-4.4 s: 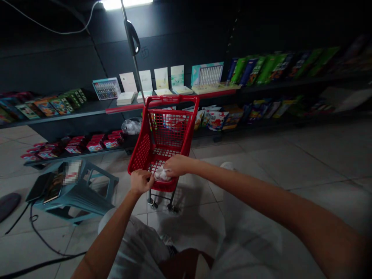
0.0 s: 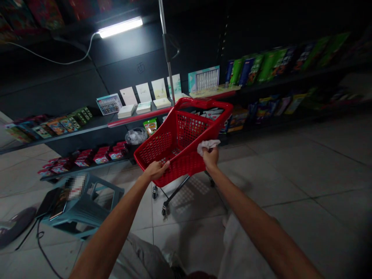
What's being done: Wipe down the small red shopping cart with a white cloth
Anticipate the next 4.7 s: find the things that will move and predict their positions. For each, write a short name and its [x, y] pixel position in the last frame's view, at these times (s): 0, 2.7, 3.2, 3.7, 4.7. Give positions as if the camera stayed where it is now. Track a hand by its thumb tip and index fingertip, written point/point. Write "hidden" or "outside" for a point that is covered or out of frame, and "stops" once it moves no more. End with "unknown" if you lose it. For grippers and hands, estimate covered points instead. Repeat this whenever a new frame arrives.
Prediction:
white cloth: [208, 146] [215, 153] [217, 150] [218, 147] [208, 137]
left hand: [170, 162]/[163, 175] [172, 161]/[163, 170] [175, 159]/[166, 169] [171, 164]/[160, 170] [162, 161]/[153, 169]
right hand: [202, 147]/[204, 143] [212, 151]/[215, 149] unknown

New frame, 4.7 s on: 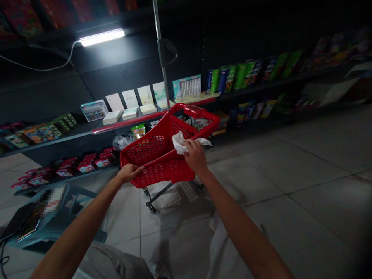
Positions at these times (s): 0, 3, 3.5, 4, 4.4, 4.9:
white cloth: [185, 143] hidden [176, 178] [184, 167] [191, 154] [178, 163]
left hand: [144, 167]/[135, 176] [173, 155]/[164, 160] [173, 155]/[165, 161] [174, 155]/[166, 161] [177, 153]/[169, 163] [176, 152]/[169, 163]

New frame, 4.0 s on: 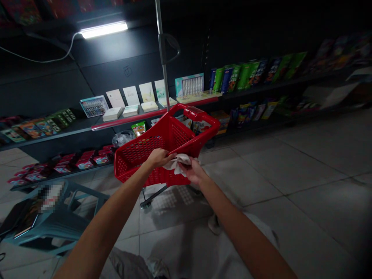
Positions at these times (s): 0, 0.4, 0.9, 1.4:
white cloth: [186, 166] [194, 154] [180, 163] [218, 148]

